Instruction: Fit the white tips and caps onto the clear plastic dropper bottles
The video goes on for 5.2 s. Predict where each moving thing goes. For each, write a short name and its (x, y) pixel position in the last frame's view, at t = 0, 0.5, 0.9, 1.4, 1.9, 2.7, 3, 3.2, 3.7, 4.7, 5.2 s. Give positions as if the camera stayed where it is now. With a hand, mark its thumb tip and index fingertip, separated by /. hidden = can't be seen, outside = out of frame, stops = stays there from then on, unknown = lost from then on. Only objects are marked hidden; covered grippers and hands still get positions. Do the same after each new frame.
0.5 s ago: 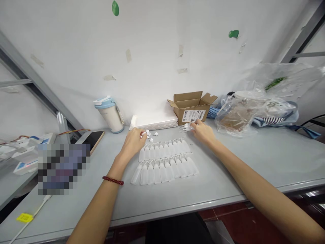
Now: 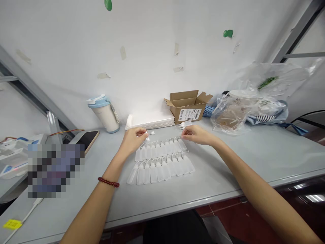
clear plastic dropper bottle: (182, 144) (184, 145) (172, 136) (169, 139) (169, 138) (169, 138) (169, 138) (169, 138) (169, 137) (174, 134) (190, 126)
small white bottle cap: (147, 134) (151, 134) (159, 134) (163, 136) (163, 136) (164, 137) (164, 137) (165, 137) (164, 137) (168, 134) (184, 126)
left hand: (150, 134)/(148, 133) (153, 135)/(151, 135) (160, 132)/(159, 132) (165, 136)/(162, 134) (166, 135)/(163, 135) (167, 137)/(167, 141) (167, 138)/(166, 143) (166, 136)/(167, 141) (166, 136)/(166, 144) (160, 137)/(161, 141) (150, 138)/(153, 137)
right hand: (182, 136)/(183, 138) (183, 142)/(191, 144) (171, 136)/(171, 141) (170, 136)/(172, 146) (169, 135)/(170, 137) (170, 132)/(173, 141) (170, 132)/(174, 141) (171, 131)/(176, 141) (171, 131)/(175, 141) (175, 127)/(181, 136) (194, 132)/(190, 131)

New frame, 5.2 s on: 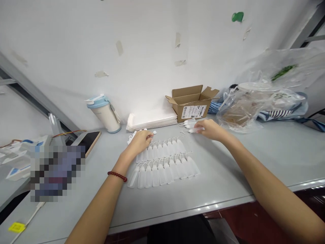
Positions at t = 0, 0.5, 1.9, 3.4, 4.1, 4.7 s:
clear plastic dropper bottle: (181, 146) (181, 146) (178, 134) (172, 137) stops
small white bottle cap: hidden (148, 133) (163, 135) (165, 137) stops
left hand: (152, 138)/(155, 137) (150, 134)/(152, 134) (164, 133)/(164, 133) (166, 133)/(165, 137) (166, 133)/(164, 146) (167, 135)/(163, 148)
right hand: (198, 131)/(194, 129) (195, 130)/(192, 127) (175, 137)/(179, 136) (171, 136)/(170, 139) stops

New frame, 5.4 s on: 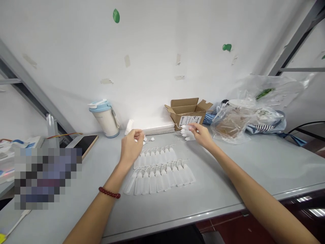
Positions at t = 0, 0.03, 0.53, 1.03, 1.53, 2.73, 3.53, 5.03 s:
clear plastic dropper bottle: (173, 155) (173, 155) (173, 155) (174, 153) (175, 144) (169, 144) stops
small white bottle cap: hidden hidden hidden (153, 140) (159, 142) (162, 143) (164, 144) (166, 145)
left hand: (144, 133)/(144, 133) (142, 133)/(141, 131) (150, 139)/(153, 139) (154, 140)/(155, 141) (158, 143)/(158, 143) (166, 144)/(166, 144) (166, 142)/(165, 150) (168, 144)/(164, 153)
right hand: (189, 128)/(186, 128) (191, 128)/(187, 127) (190, 130)/(188, 126) (173, 153)/(178, 156) (174, 148)/(178, 150) (170, 145)/(168, 142) (170, 143)/(167, 146) (171, 140)/(175, 148)

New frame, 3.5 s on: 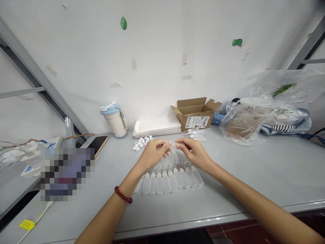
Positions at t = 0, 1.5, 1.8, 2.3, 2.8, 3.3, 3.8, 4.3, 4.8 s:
clear plastic dropper bottle: (175, 146) (177, 146) (188, 132) (198, 128) hidden hidden hidden hidden hidden
clear plastic dropper bottle: (175, 157) (175, 157) (175, 157) (175, 157) (175, 156) (177, 145) (172, 148) (175, 147) (176, 149)
small white bottle cap: (171, 144) (172, 146) (183, 132) (194, 128) hidden hidden hidden hidden hidden
small white bottle cap: hidden hidden hidden hidden (151, 142) (155, 136) (168, 140) (169, 140) (170, 143)
left hand: (173, 143)/(172, 150) (174, 145)/(171, 153) (163, 140)/(162, 145) (150, 142)/(152, 141) (151, 144)/(155, 143) (158, 136)/(160, 135) (169, 140)/(168, 139) (170, 141)/(169, 139) (172, 140)/(171, 143)
right hand: (177, 144)/(174, 146) (177, 141)/(181, 149) (189, 133)/(187, 132) (200, 128)/(197, 124) (177, 155)/(174, 159) (177, 150)/(174, 150) (174, 155)/(174, 156) (177, 147)/(178, 146) (177, 147)/(177, 146)

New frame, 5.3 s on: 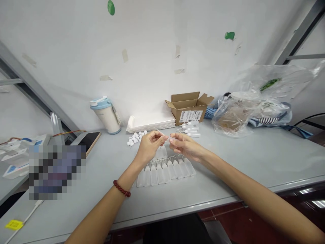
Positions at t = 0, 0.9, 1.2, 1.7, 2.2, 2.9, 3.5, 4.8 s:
clear plastic dropper bottle: (171, 139) (172, 140) (171, 139) (172, 139) (174, 142) (173, 137) (193, 125) hidden
small white bottle cap: (167, 138) (167, 140) (168, 139) (168, 139) (170, 142) (167, 137) (188, 124) hidden
left hand: (170, 136)/(166, 139) (172, 142)/(168, 144) (171, 138)/(169, 148) (171, 138)/(171, 148) (170, 145)/(169, 151) (163, 141)/(163, 141) (141, 140)/(144, 139) (149, 137)/(151, 137)
right hand: (170, 140)/(172, 140) (171, 134)/(175, 139) (171, 133)/(175, 139) (173, 133)/(175, 138) (171, 135)/(180, 142) (173, 134)/(173, 140) (196, 126)/(190, 122) (167, 153)/(164, 157)

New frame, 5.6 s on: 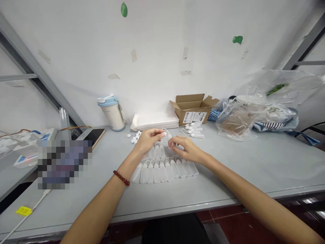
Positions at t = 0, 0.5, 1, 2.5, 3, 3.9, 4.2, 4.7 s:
clear plastic dropper bottle: (170, 139) (173, 138) (172, 140) (176, 138) (175, 141) (175, 141) (178, 138) (198, 127)
small white bottle cap: (165, 134) (168, 136) (168, 138) (172, 138) (170, 140) (172, 140) (173, 138) (192, 126)
left hand: (166, 134)/(165, 133) (168, 137)/(168, 136) (170, 135)/(167, 144) (174, 138)/(173, 141) (173, 141)/(171, 145) (173, 138)/(170, 149) (171, 139)/(168, 148) (128, 135)/(133, 132)
right hand: (173, 148)/(170, 150) (176, 139)/(178, 139) (175, 137)/(177, 138) (177, 134)/(181, 137) (175, 136)/(178, 140) (176, 135)/(182, 144) (177, 133)/(182, 141) (201, 130)/(196, 128)

